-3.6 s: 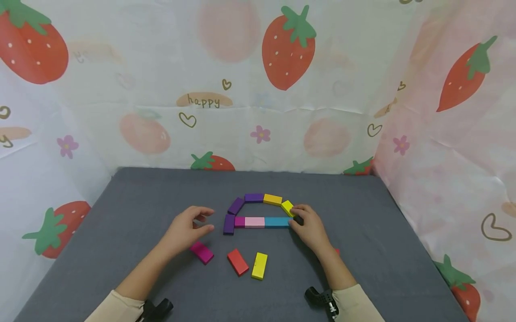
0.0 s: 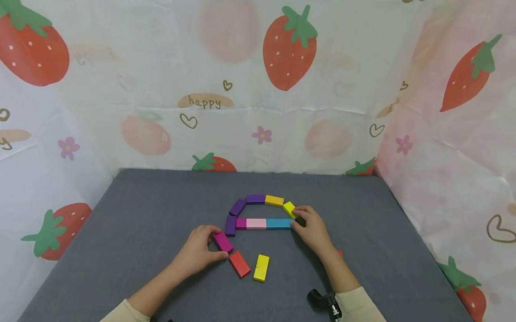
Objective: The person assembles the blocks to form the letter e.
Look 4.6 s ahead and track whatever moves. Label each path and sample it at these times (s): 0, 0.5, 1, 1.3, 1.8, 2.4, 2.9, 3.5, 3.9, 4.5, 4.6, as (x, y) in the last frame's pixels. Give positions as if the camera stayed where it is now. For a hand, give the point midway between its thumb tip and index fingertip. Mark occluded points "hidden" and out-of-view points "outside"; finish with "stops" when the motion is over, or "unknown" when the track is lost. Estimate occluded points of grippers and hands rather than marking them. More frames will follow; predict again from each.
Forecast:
magenta rectangular block: (223, 243) (228, 246) (237, 248) stops
left hand: (224, 237) (228, 241) (236, 243) (236, 241) (237, 242) (235, 241) (231, 229) stops

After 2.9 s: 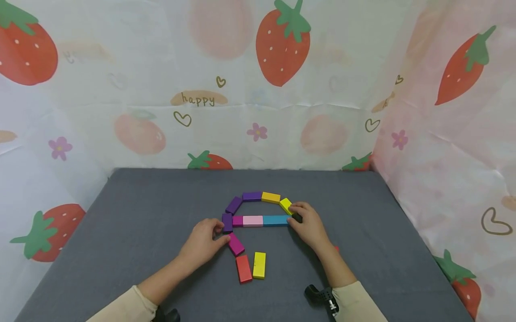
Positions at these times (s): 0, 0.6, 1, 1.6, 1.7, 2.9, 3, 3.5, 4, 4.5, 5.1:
left hand: (227, 228) (228, 224) (229, 224) (228, 224) (228, 225) (235, 237) stops
right hand: (283, 211) (283, 210) (283, 210) (283, 211) (283, 211) (283, 210) (283, 210) (283, 210) (284, 208) (278, 209) (257, 230)

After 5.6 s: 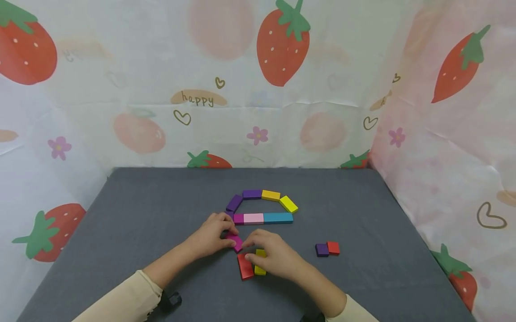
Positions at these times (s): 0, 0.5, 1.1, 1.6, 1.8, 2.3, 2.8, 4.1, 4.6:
red rectangular block: (245, 266) (245, 266) (245, 266) (245, 266) (244, 265) (247, 264) (250, 257) stops
yellow rectangular block: (260, 262) (259, 263) (260, 279) hidden hidden hidden hidden hidden hidden
right hand: (242, 246) (240, 251) (240, 254) (241, 256) (240, 257) (244, 256) (247, 250) stops

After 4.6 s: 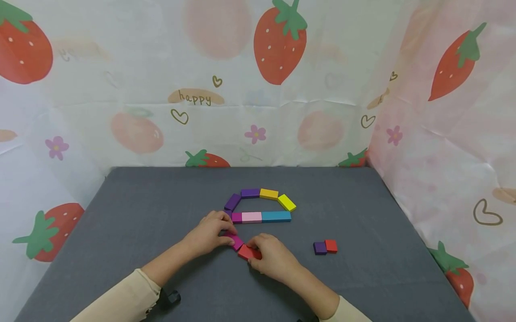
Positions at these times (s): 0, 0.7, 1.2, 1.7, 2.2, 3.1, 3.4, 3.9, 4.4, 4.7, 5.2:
left hand: (235, 233) (235, 231) (234, 232) (235, 231) (234, 231) (233, 231) (234, 232) (246, 242) (252, 249) stops
right hand: (246, 248) (247, 248) (247, 248) (247, 248) (246, 248) (246, 248) (246, 248) (252, 248) (261, 257) (262, 259) (264, 263)

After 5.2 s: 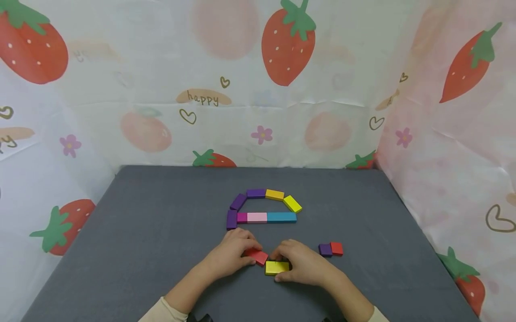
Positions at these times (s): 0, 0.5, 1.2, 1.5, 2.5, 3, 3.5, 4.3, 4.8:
yellow rectangular block: (277, 267) (280, 266) (282, 259) stops
left hand: (257, 249) (257, 249) (258, 249) (258, 249) (258, 249) (258, 249) (259, 249) (272, 252) (274, 252)

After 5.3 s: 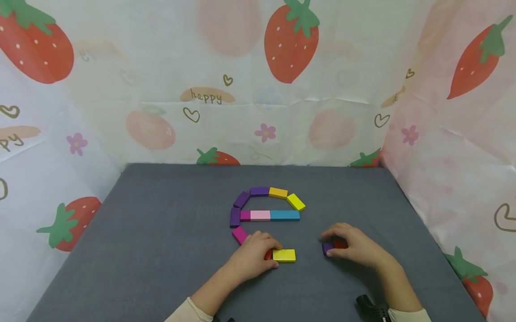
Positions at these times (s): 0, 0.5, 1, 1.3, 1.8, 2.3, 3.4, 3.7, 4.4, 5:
small purple square block: (328, 249) (329, 248) (328, 248) (321, 245) (307, 251) (303, 254) stops
right hand: (316, 239) (317, 243) (316, 243) (311, 240) (297, 245) (293, 248) (291, 251) (291, 251) (299, 239) (321, 232)

